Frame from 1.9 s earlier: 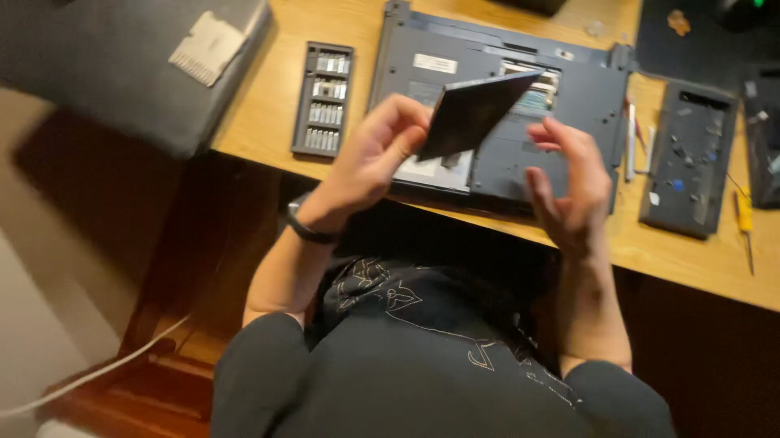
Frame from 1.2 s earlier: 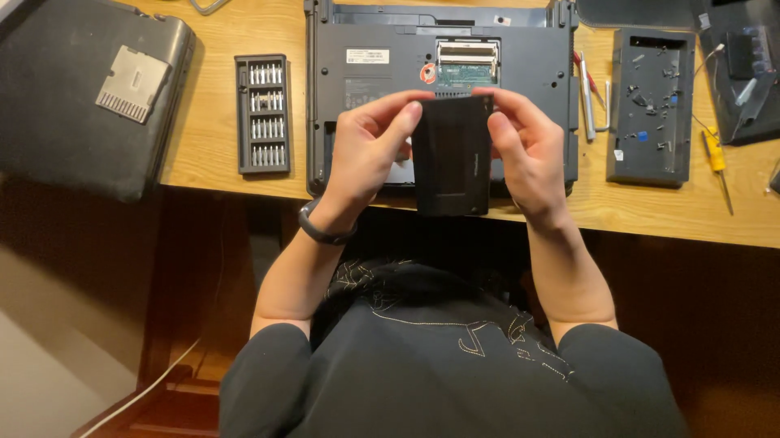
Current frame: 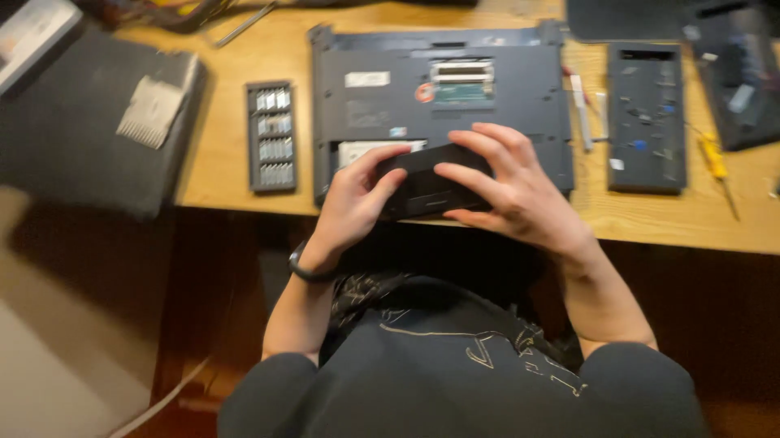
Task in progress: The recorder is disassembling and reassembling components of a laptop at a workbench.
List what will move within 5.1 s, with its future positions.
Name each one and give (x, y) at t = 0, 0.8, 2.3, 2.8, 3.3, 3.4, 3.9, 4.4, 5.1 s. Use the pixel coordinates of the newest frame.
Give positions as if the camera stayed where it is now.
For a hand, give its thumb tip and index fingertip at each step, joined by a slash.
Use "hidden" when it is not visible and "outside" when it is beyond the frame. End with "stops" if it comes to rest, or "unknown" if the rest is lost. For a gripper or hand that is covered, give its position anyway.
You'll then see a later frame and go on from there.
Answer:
black plastic drive bay cover: (433, 181) (365, 166) (396, 162) stops
silver precision screwdriver: (581, 113) (581, 113) (624, 119) (598, 107) (537, 113) (527, 120) (479, 169) stops
left hand: (400, 173)/(406, 147) (329, 180)/(324, 166) (444, 192)/(442, 169) (442, 200)/(439, 189) (437, 204)/(446, 184) (434, 202)/(443, 183) (433, 203)/(435, 188) (434, 202)/(434, 188) (440, 197)/(438, 183)
right hand: (453, 217)/(441, 166) (395, 197)/(383, 157) (619, 115)/(627, 121) (613, 111)/(609, 98) (539, 119)/(543, 103) (528, 124)/(531, 106) (485, 173)/(481, 161) (480, 179)/(477, 167) (465, 189)/(471, 177)

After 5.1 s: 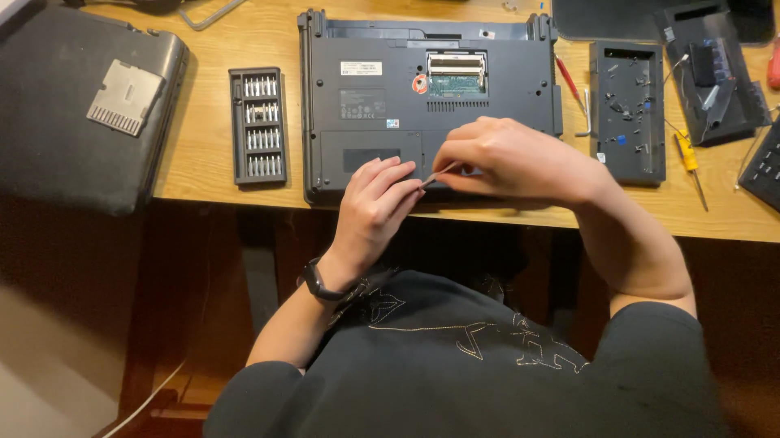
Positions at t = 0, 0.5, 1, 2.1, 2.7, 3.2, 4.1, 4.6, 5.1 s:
black plastic drive bay cover: (370, 159) (370, 159) (370, 159) (370, 156) (373, 155) (390, 147) (409, 162) (404, 158) (397, 172)
silver precision screwdriver: (452, 168) (486, 155) (500, 143) (517, 133) (534, 140) (518, 153) (496, 160) (496, 158) (458, 164)
left hand: (416, 194)/(414, 180) (400, 192)/(417, 173) (407, 187)/(417, 133) (411, 199)/(417, 162) (413, 198)/(438, 131) (444, 175)/(449, 91) (439, 194)/(466, 113) (443, 184)/(444, 105) (423, 202)/(430, 150)
right hand: (441, 185)/(447, 172) (489, 166)/(487, 153) (502, 150)/(500, 130) (520, 138)/(529, 119) (538, 142)/(549, 128) (528, 139)/(513, 140) (470, 165)/(469, 168) (478, 162)/(468, 167) (437, 202)/(446, 119)

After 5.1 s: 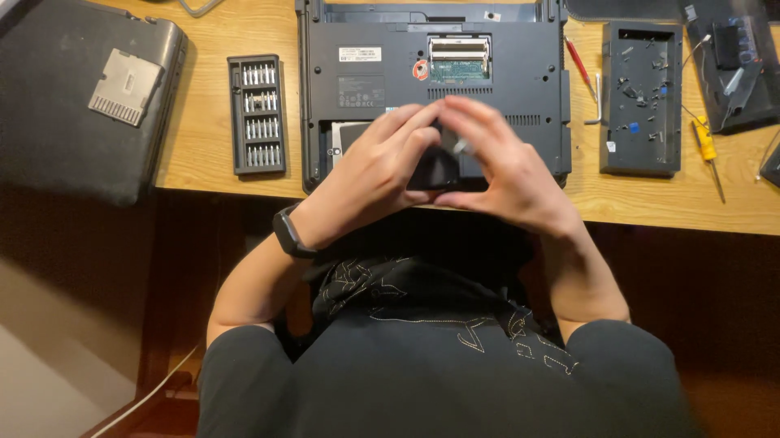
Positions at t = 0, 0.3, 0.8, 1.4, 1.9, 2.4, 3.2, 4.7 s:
black plastic drive bay cover: (400, 156) (390, 163) (380, 150) (376, 149) stops
silver precision screwdriver: (464, 148) (455, 168) (443, 154) (437, 155) (435, 159) (454, 148) (479, 104) (424, 114)
left hand: (428, 188)/(435, 133) (412, 203)/(411, 152) (357, 194)/(353, 141) (342, 187)/(341, 142) (393, 176)/(392, 142) (414, 169)/(420, 135) (425, 183)/(416, 139) (425, 185)/(417, 145)
right hand: (442, 188)/(452, 101) (439, 203)/(428, 131) (423, 191)/(424, 123) (417, 189)/(421, 122) (420, 194)/(423, 126) (443, 168)/(441, 132) (480, 116)/(469, 99) (426, 115)/(441, 95)

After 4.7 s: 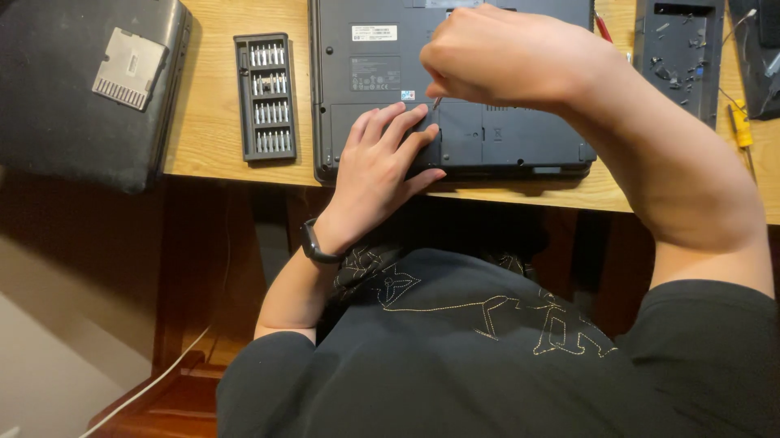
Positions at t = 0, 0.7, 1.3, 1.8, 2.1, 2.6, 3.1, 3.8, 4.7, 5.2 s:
silver precision screwdriver: (438, 97) (439, 100) (447, 151) (446, 149) (443, 155) (444, 156) (446, 156) hidden (440, 165) (438, 165)
left hand: (438, 172)/(430, 130) (439, 171)/(431, 128) (442, 169)/(434, 126) (441, 170)/(434, 126) (441, 170)/(431, 130) (441, 168)/(429, 134) (441, 169)/(428, 129) (441, 169)/(429, 137) (427, 187)/(423, 116) (427, 185)/(422, 117)
right hand: (439, 99)/(455, 77) (448, 100)/(462, 79) (462, 157)/(456, 148) (460, 148)/(469, 138) (448, 164)/(466, 149) (445, 160)/(469, 147) (447, 168)/(459, 150) (451, 166)/(465, 153) (445, 172)/(461, 153) (447, 173)/(466, 152)

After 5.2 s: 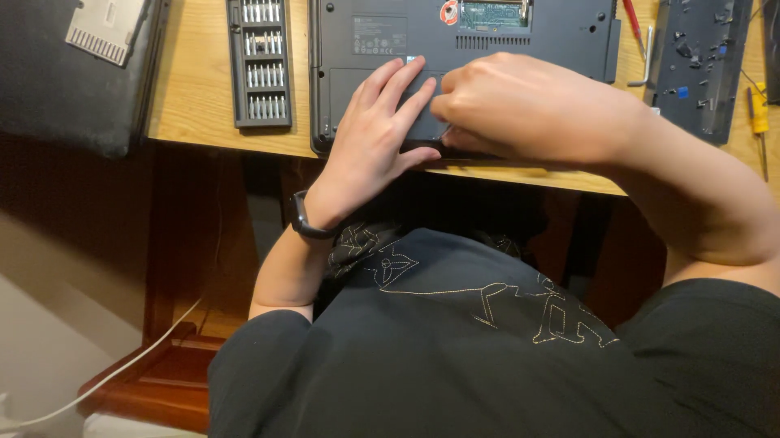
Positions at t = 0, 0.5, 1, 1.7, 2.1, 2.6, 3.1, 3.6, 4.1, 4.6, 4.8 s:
silver precision screwdriver: (446, 130) (448, 130) (449, 129) (453, 131) hidden hidden hidden (484, 26) (481, 28) (470, 24) (460, 31)
left hand: (431, 155)/(430, 80) (431, 155)/(428, 80) (430, 155)/(431, 81) (435, 152)/(434, 79) (437, 151)/(435, 79) (440, 139)/(434, 94) (439, 137)/(432, 126) (428, 137)/(418, 97) (421, 116)/(420, 103) (419, 114)/(418, 100) (420, 79)/(422, 59)
right hand: (455, 139)/(477, 118) (447, 135)/(478, 118) (452, 143)/(475, 117) (460, 139)/(482, 119) (469, 133)/(488, 119) (458, 145)/(478, 128) (455, 139)/(465, 120) (466, 42)/(464, 41) (468, 32)/(470, 32) (454, 40)/(460, 30) (440, 53)/(453, 35)

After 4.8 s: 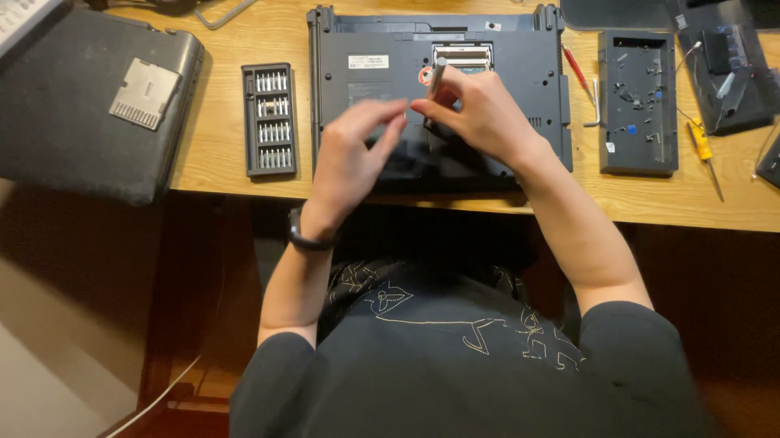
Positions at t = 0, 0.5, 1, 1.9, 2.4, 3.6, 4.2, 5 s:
silver precision screwdriver: (434, 88) (433, 90) (426, 103) (430, 97) (438, 97) (504, 105) (587, 97) (582, 126)
silver and black vented memory cover: (145, 92) (145, 92) (145, 92) (145, 92) (145, 92) (145, 92) (130, 100) (445, 153)
left hand: (402, 126)/(402, 110) (434, 81)/(432, 66) (439, 74)/(446, 68) (443, 79)/(450, 71) (445, 76)/(453, 70) (398, 134)/(408, 105) (185, 126)/(124, 95) (407, 163)/(404, 145)
right hand: (418, 105)/(428, 91) (431, 112)/(438, 97) (418, 114)/(438, 103) (422, 106)/(431, 87) (420, 103)/(434, 89) (480, 121)/(479, 110) (573, 112)/(586, 96) (471, 166)/(486, 123)

